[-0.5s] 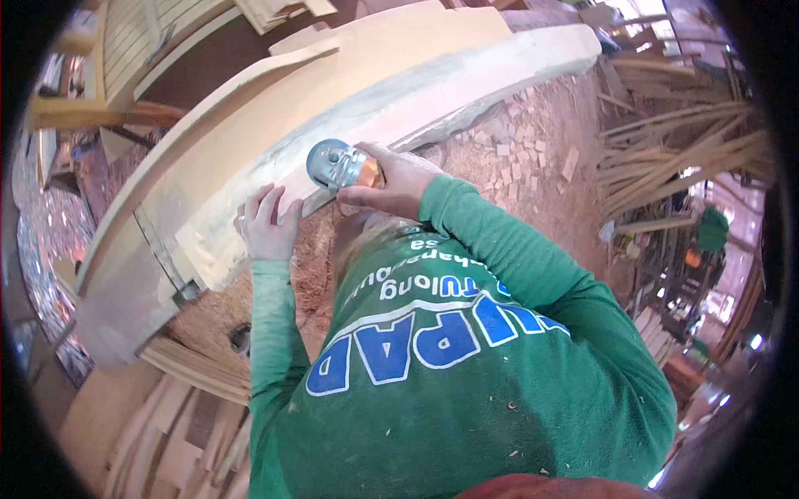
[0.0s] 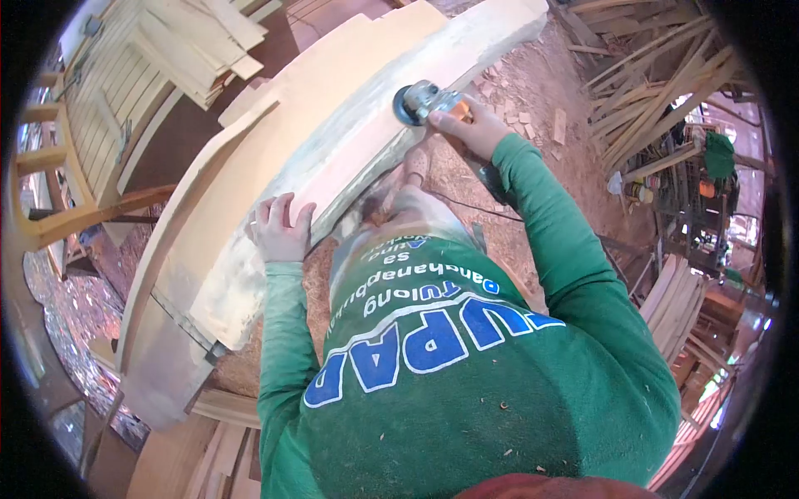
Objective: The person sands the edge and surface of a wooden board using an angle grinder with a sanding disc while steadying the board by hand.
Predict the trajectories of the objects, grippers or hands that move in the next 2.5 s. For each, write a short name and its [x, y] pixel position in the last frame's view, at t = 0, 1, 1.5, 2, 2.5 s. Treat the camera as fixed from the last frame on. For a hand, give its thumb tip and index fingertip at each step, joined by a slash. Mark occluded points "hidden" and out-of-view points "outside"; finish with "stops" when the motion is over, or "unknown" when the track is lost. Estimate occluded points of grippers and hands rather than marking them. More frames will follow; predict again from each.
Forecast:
angle grinder with sanding disc: [447, 111] [467, 83] [451, 79] [349, 159] [285, 210]
left hand: [312, 207]/[290, 199] [364, 160]/[337, 140] [314, 207]/[294, 187] [226, 282]/[208, 278] [221, 287]/[204, 283]
right hand: [432, 117]/[445, 100] [460, 90]/[467, 75] [442, 80]/[445, 68] [337, 172]/[345, 150] [275, 234]/[286, 198]

